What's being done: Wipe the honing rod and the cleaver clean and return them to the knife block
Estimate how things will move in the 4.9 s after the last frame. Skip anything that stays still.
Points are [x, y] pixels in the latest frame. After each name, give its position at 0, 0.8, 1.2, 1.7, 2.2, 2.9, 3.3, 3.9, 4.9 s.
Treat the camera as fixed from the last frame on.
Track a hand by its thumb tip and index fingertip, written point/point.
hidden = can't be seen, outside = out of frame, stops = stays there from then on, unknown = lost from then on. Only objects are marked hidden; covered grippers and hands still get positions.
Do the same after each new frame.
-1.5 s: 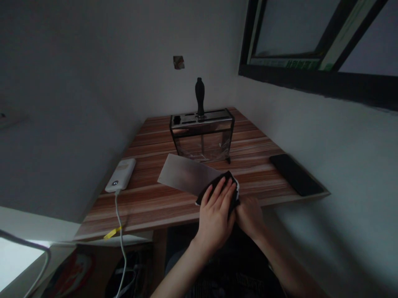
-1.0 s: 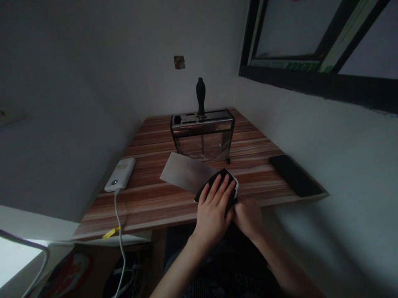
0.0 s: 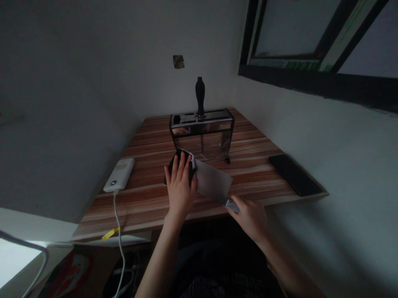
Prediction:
steel cleaver: [206, 180] [202, 179] [199, 178] [205, 183] [201, 177] [196, 174] [196, 172] [196, 170] [204, 173]
black cloth with white edge: [181, 166] [218, 188] [213, 185] [185, 171] [176, 165] [211, 177] [214, 180] [213, 177] [187, 163]
left hand: [193, 174]/[192, 158] [230, 206]/[236, 186] [224, 201]/[229, 179] [196, 181]/[195, 161] [188, 173]/[185, 154] [222, 192]/[227, 173] [224, 196]/[230, 176] [221, 193]/[227, 172] [197, 174]/[196, 155]

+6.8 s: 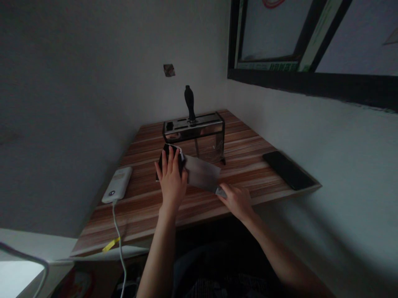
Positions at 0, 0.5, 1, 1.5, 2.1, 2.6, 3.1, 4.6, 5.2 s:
steel cleaver: [196, 172] [202, 174] [196, 172] [194, 172] [208, 175] [196, 173] [208, 174] [200, 175] [197, 174]
black cloth with white edge: [171, 161] [184, 166] [213, 177] [212, 178] [190, 167] [190, 167] [190, 167] [180, 165] [172, 164]
left hand: [183, 169]/[179, 150] [194, 174]/[192, 155] [224, 192]/[229, 173] [221, 192]/[228, 172] [201, 178]/[202, 159] unknown

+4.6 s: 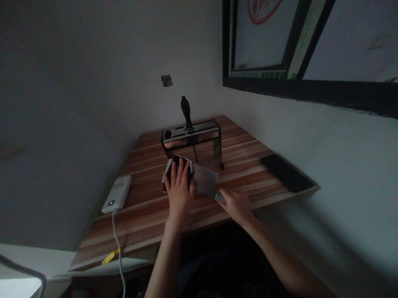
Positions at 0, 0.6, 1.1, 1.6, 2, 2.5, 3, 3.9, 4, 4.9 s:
steel cleaver: [199, 180] [196, 180] [184, 175] [194, 179] [207, 182] [195, 179] [180, 173] [193, 180] [190, 178] [196, 180]
black cloth with white edge: [178, 172] [171, 171] [196, 178] [210, 185] [188, 175] [168, 169] [193, 176] [210, 185] [205, 183] [173, 172]
left hand: [190, 180]/[189, 162] [182, 177]/[179, 160] [206, 190]/[208, 170] [220, 200]/[225, 180] [198, 185]/[200, 167] [179, 175]/[176, 158] [204, 187]/[205, 168] [221, 201]/[225, 181] [215, 197]/[220, 178] [186, 179]/[182, 161]

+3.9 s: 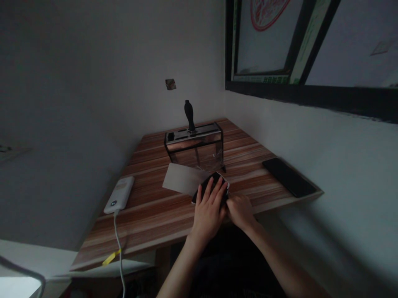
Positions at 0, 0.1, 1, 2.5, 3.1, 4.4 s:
steel cleaver: [194, 182] [191, 180] [197, 182] [203, 173] [260, 88] [214, 86]
black cloth with white edge: [211, 188] [206, 186] [175, 174] [199, 187] [210, 194] [213, 195]
left hand: [222, 204]/[226, 184] [216, 200]/[221, 181] [187, 182]/[184, 164] [196, 204]/[207, 186] [202, 204]/[214, 189] [206, 208]/[215, 194]
right hand: [226, 201]/[224, 201] [223, 202]/[221, 198] [221, 203]/[221, 199] [226, 202]/[220, 194] [271, 115]/[282, 110] [242, 68]/[242, 59]

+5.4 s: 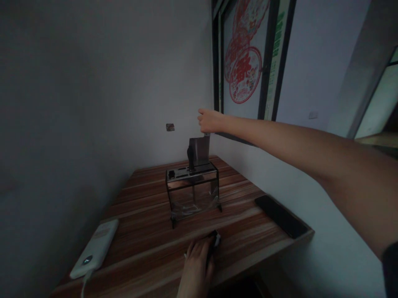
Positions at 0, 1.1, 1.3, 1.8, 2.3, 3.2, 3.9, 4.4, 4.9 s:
steel cleaver: [200, 150] [201, 180] [201, 181] [201, 182] [204, 185] stops
black cloth with white edge: [211, 243] [210, 243] [210, 243] [211, 243] [212, 242] [224, 232] [244, 228] stops
left hand: [206, 260]/[214, 239] [206, 259]/[215, 239] [206, 260]/[215, 239] [206, 260]/[215, 240] [207, 259]/[215, 239] [219, 240]/[225, 225] [241, 245]/[245, 234] [238, 244]/[244, 232] [167, 191]/[158, 178]
right hand: [206, 127]/[209, 129] [204, 156]/[206, 158] [204, 157]/[206, 159] [202, 158]/[204, 160] [201, 155]/[202, 159] [239, 216]/[231, 218] [255, 219]/[250, 217] [256, 225]/[251, 219] [227, 185]/[224, 172]

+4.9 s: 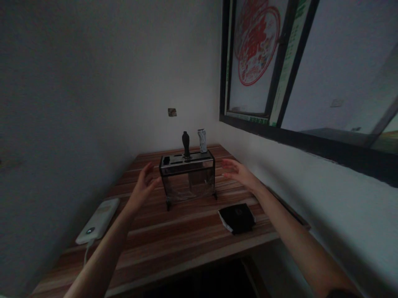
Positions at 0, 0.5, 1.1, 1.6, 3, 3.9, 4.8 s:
steel cleaver: [199, 174] [199, 174] [201, 171] [224, 166] [236, 169] stops
clear knife block with black and steel frame: [188, 178] [189, 178] [191, 175] [214, 169] [227, 173] stops
left hand: [161, 177]/[153, 164] [170, 180]/[170, 168] [171, 178]/[169, 162] [195, 172]/[191, 158] [210, 174]/[205, 160] [187, 174]/[187, 169] [182, 203]/[188, 200]
right hand: [223, 175]/[222, 161] [212, 175]/[205, 162] [213, 172]/[207, 157] [238, 165]/[231, 153] [250, 169]/[245, 160] [253, 166]/[257, 153] [175, 200]/[180, 209]

